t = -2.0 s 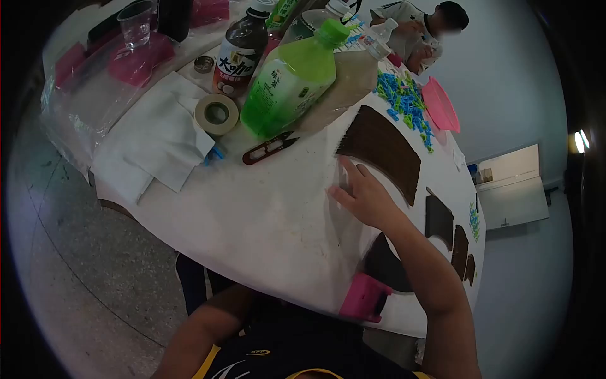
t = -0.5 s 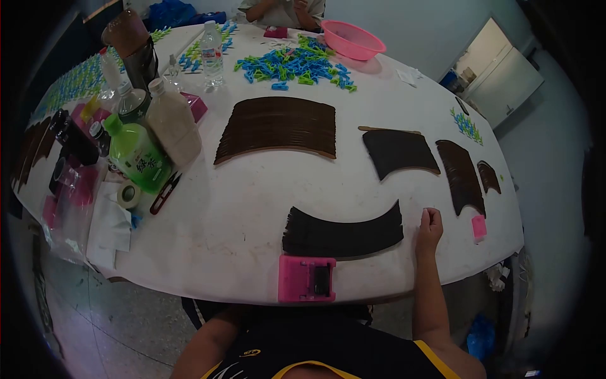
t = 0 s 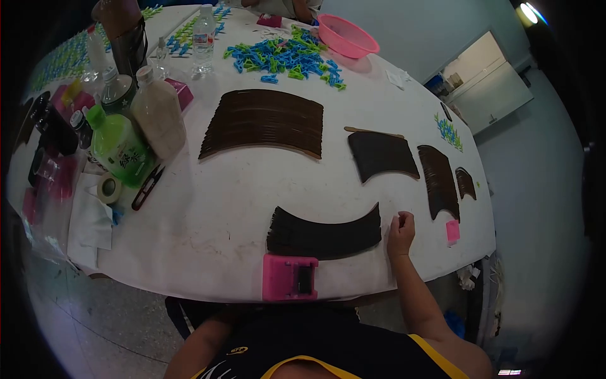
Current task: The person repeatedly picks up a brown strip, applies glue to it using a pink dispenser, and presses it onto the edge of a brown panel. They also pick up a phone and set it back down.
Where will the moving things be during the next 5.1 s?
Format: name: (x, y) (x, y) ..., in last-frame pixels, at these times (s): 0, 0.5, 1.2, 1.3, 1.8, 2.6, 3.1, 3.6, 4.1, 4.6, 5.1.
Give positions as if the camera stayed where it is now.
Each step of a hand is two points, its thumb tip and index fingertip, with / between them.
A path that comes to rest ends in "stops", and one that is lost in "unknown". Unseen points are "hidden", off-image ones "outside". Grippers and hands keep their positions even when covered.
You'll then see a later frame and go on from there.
right hand: (395, 217)/(399, 214) (403, 221)/(406, 216) outside outside (388, 274)/(391, 274) (339, 258)/(344, 252) (340, 258)/(345, 251) (341, 258)/(346, 252) (341, 258)/(347, 257) (349, 255)/(354, 253) (353, 257)/(363, 256)

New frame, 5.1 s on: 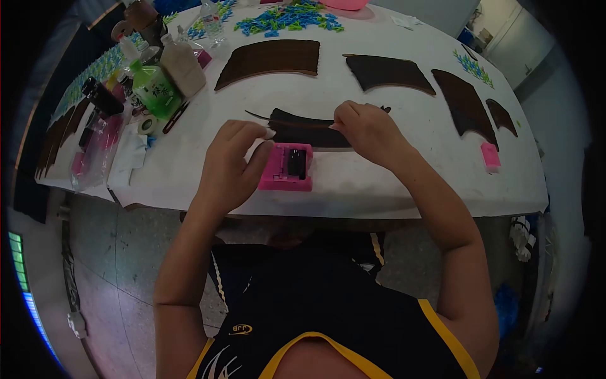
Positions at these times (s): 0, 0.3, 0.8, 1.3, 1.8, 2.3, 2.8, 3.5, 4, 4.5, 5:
thin curved brown strip: (311, 126) (294, 132) (215, 128) (240, 95) (245, 90) (229, 105) (226, 144) (305, 159) (334, 160) (370, 138) (373, 114)
left hand: (267, 144)/(266, 135) (279, 138)/(276, 135) (269, 145)/(269, 141) (271, 144)/(270, 147) (272, 143)/(269, 146) (264, 145)/(265, 149) (276, 162)/(282, 158) (279, 163)/(287, 158) (277, 160)/(289, 155) (298, 155)/(305, 152) (309, 160)/(314, 150)
right hand: (335, 126)/(343, 122) (312, 129)/(318, 122) (303, 145)/(305, 139) (296, 156)/(293, 149) (294, 158)/(291, 150) (298, 156)/(293, 147) (317, 160)/(309, 158) (362, 164)/(354, 161) (412, 174)/(407, 168) (443, 132)/(438, 125) (452, 79)/(445, 69)

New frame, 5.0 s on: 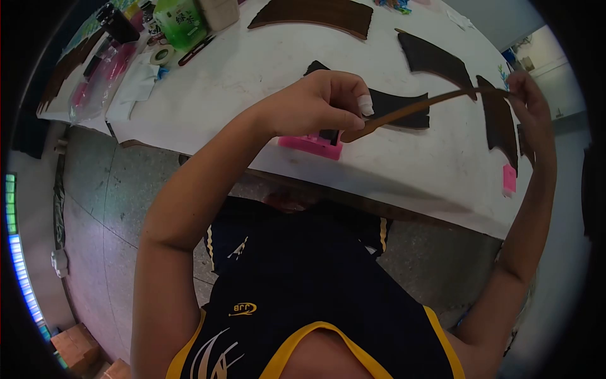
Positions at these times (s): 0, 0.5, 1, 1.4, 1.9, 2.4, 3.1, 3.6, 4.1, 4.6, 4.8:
thin curved brown strip: (434, 100) (395, 129) (363, 111) (360, 92) (328, 27) (309, 21) (308, 24) (310, 20) stops
left hand: (355, 127)/(363, 117) (321, 111)/(332, 102) (231, 122)/(235, 108) (217, 118)/(221, 106) (243, 47)/(250, 39) (283, 34)/(290, 31) (299, 51)/(296, 43) (304, 46)/(297, 36) stops
right hand: (512, 98)/(509, 85) (473, 152)/(473, 147) (471, 160)/(455, 147) (441, 139)/(444, 112) (403, 62)/(404, 59) (371, 38)/(373, 38) (362, 60)/(370, 48) (342, 62)/(356, 46) (339, 59)/(354, 42) stops

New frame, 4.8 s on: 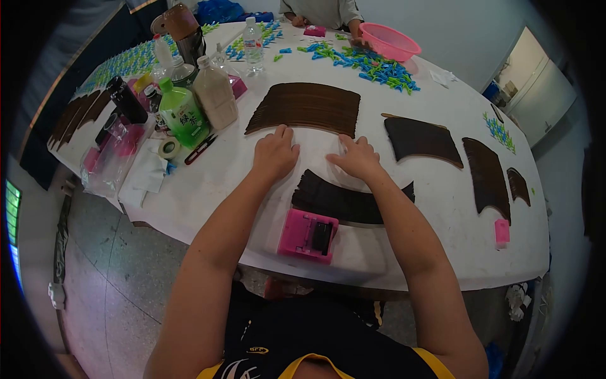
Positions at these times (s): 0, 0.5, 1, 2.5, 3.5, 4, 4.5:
thin curved brown strip: hidden hidden hidden (352, 223) (259, 181) (253, 171) (259, 179)
left hand: (297, 147)/(288, 136) (297, 147)/(288, 136) (295, 147)/(287, 137) (265, 172)/(260, 160) (302, 220)/(304, 219) (292, 215)/(297, 218) (296, 220)/(304, 223)
right hand: (329, 159)/(342, 138) (329, 159)/(343, 138) (328, 159)/(343, 137) (389, 227)/(391, 226) (338, 232)/(341, 225) (324, 259)/(335, 209) (332, 254)/(339, 209)

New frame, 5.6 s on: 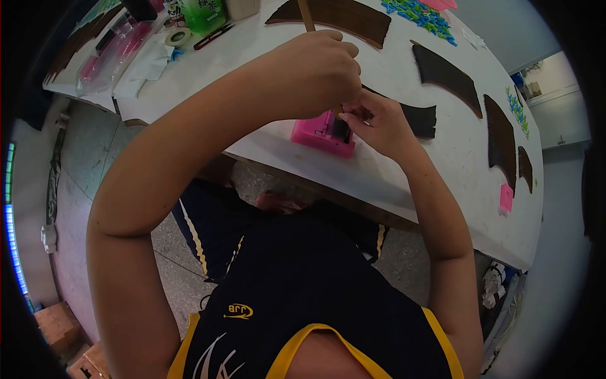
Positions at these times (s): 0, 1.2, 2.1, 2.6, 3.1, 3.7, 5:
thin curved brown strip: (311, 29) (273, 89) (386, 134) (437, 118) (436, 109) (388, 55) (330, 23)
left hand: (329, 90)/(330, 96) (321, 114)/(335, 113) (329, 116)/(340, 117) (352, 118)/(362, 115) (365, 118)/(370, 112) (293, 70)/(301, 62) (305, 34)/(310, 33)
right hand: (347, 117)/(344, 104) (370, 128)/(361, 123) (448, 171)/(446, 164) (503, 131)/(502, 124) (508, 114)/(508, 108) (472, 132)/(466, 114) (383, 48)/(385, 49)

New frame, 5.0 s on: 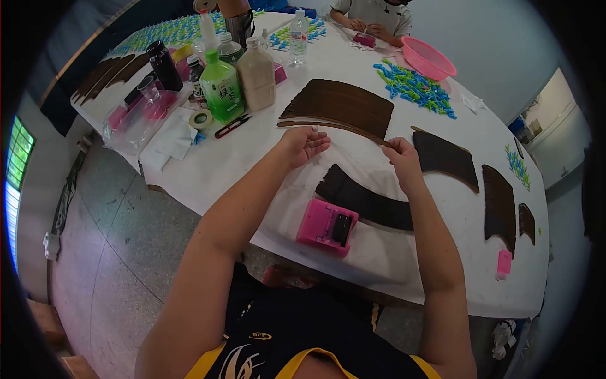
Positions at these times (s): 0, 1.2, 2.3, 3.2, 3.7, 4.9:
thin curved brown strip: hidden hidden hidden (366, 220) (354, 206) (312, 147)
left hand: (314, 133)/(319, 131) (324, 144)/(321, 133) (324, 144)/(321, 131) (319, 141)/(317, 139) (337, 180)/(337, 176) (329, 209)/(327, 211)
right hand: (383, 147)/(385, 146) (360, 164)/(374, 148) (360, 163)/(374, 146) (396, 231)/(400, 229) (401, 219)/(405, 218) (343, 224)/(343, 214)

